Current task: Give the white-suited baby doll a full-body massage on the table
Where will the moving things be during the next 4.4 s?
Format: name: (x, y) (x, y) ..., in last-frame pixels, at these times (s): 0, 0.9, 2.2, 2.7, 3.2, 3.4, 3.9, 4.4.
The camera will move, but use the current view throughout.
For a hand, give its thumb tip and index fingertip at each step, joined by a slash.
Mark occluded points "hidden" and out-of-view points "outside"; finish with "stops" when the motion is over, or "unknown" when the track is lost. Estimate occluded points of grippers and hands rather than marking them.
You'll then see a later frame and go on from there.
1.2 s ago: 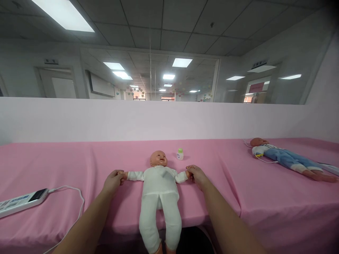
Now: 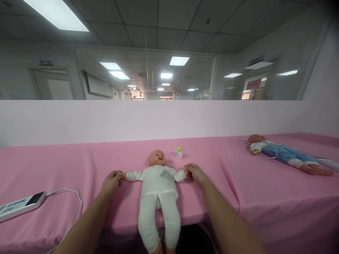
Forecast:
left hand: (124, 176)/(123, 174) (124, 175)/(123, 173) (123, 175)/(122, 172) (122, 173)/(123, 174) (124, 174)/(123, 174) (123, 173)/(123, 176) (125, 175)/(123, 175) (119, 175)/(119, 181)

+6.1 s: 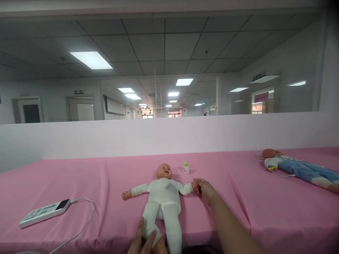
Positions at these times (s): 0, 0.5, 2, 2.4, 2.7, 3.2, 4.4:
right hand: (193, 179)/(196, 184) (194, 179)/(197, 184) (184, 176)/(187, 172) (167, 192)/(165, 191) unknown

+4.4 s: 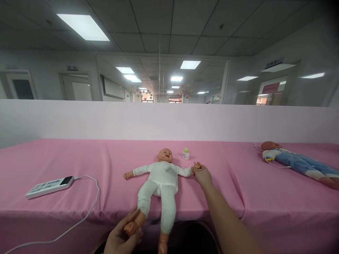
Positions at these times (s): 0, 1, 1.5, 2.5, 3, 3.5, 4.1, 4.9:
left hand: (143, 228)/(140, 211) (142, 232)/(139, 213) (152, 203)/(149, 186) (146, 210)/(147, 193) (147, 209)/(147, 194) (129, 244)/(133, 224) (133, 186)/(132, 174) (141, 166)/(138, 161)
right hand: (194, 168)/(194, 168) (190, 169)/(191, 168) (174, 169)/(173, 167) unknown

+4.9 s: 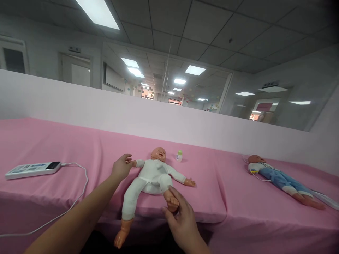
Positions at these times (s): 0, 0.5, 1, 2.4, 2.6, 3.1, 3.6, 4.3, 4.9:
left hand: (134, 161)/(132, 156) (154, 167)/(157, 168) (130, 157)/(133, 159) (134, 157)/(134, 158) (141, 158)/(140, 157) (156, 170)/(159, 166) (130, 159)/(129, 160) (153, 170)/(157, 168) (133, 159)/(131, 163)
right hand: (165, 208)/(170, 187) (161, 178)/(162, 169) (160, 231)/(157, 215) (164, 230)/(162, 214) (164, 223)/(163, 206) (162, 185)/(161, 173) (165, 232)/(164, 214) (161, 189)/(160, 177) (160, 229)/(158, 213)

